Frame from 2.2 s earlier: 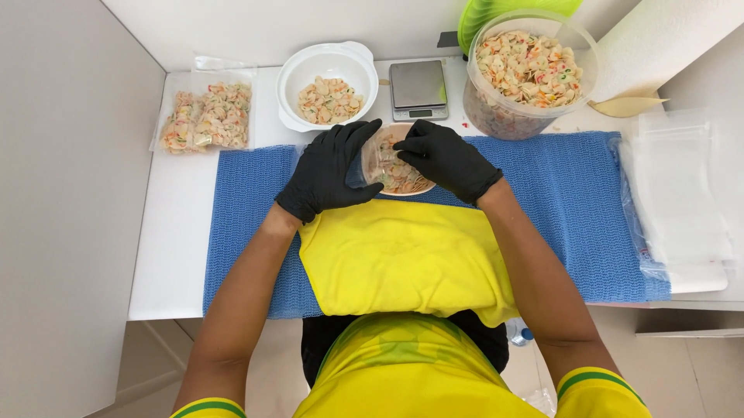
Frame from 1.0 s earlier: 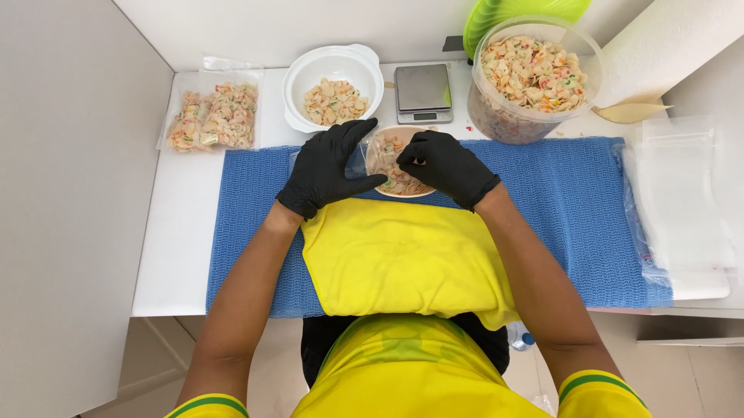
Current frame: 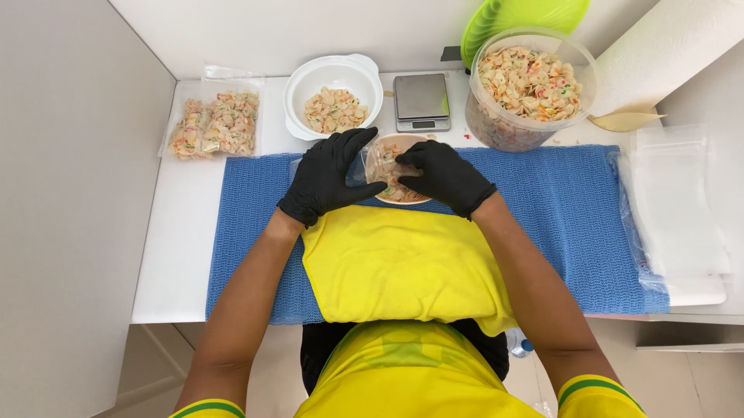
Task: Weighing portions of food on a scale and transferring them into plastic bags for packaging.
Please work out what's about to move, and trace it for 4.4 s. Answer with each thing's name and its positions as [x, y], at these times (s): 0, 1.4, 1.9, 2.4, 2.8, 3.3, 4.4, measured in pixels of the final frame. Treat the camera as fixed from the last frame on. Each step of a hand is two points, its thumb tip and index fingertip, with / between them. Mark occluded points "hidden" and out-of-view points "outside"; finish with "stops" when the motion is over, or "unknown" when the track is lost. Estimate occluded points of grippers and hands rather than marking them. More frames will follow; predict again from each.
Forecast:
right hand: [402, 174]/[398, 163] [405, 164]/[406, 163] [412, 167]/[409, 156] [399, 154]/[395, 145] [405, 171]/[402, 164] [402, 155]/[401, 150] [401, 179]/[398, 170]

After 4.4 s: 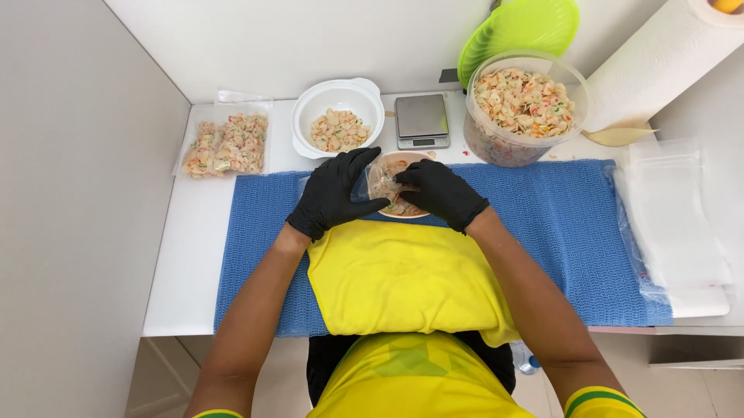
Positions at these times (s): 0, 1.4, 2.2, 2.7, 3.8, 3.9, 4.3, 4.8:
right hand: [403, 194]/[400, 184] [415, 178]/[411, 172] [413, 176]/[411, 168] [411, 184]/[407, 177] [402, 174]/[399, 164] [406, 174]/[402, 164] [403, 188]/[402, 185] [408, 189]/[409, 177]

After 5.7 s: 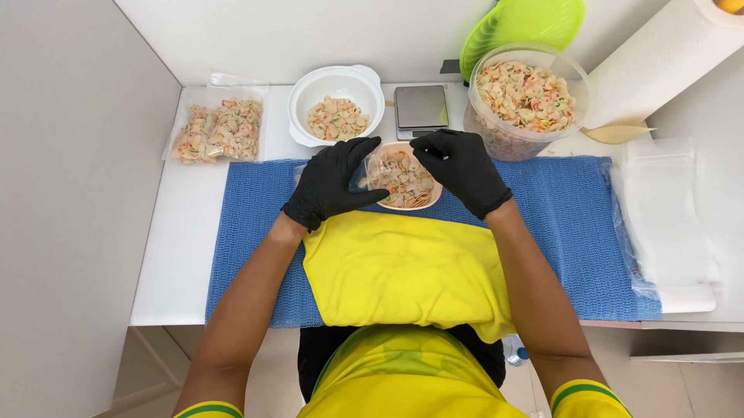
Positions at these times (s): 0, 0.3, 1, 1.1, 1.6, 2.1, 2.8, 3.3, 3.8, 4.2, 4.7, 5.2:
right hand: [411, 158]/[409, 152] [407, 188]/[403, 180] [415, 170]/[408, 164] [413, 171]/[409, 164] [408, 182]/[404, 171] [403, 160]/[400, 155] [412, 171]/[410, 171] [406, 185]/[405, 174] [403, 189]/[401, 177] [402, 189]/[404, 181] [409, 174]/[407, 167] [401, 183]/[400, 174]

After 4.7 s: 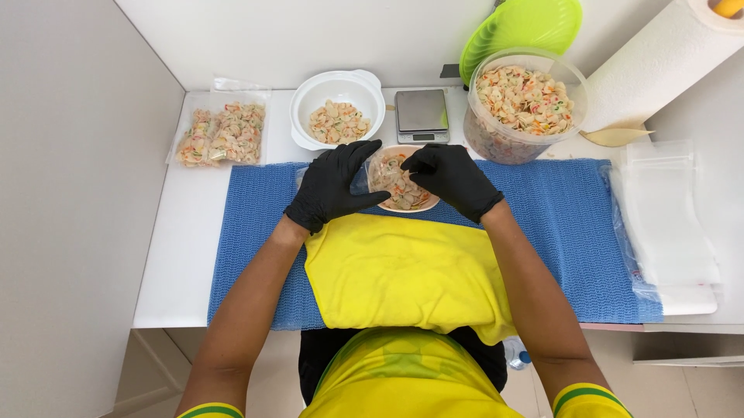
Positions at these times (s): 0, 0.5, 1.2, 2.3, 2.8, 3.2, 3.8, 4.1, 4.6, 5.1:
clear plastic bag: [363, 179] [363, 180] [362, 178] [364, 178] [365, 176] [363, 177] [363, 179] [363, 178] [362, 178] [311, 154]
left hand: [387, 198]/[380, 141] [388, 199]/[380, 142] [388, 198]/[380, 141] [387, 197]/[380, 140] [389, 196]/[381, 140] [387, 196]/[379, 140] [388, 198]/[380, 141] [388, 198]/[379, 140] [386, 196]/[378, 139] [326, 150]/[305, 99]
right hand: [409, 176]/[407, 169] [401, 186]/[400, 176] [406, 166]/[401, 158] [409, 180]/[406, 171] [401, 184]/[397, 173] [405, 173]/[403, 168] [399, 158]/[402, 157] [403, 183]/[405, 176] [403, 150]/[403, 146] [403, 178]/[403, 175]

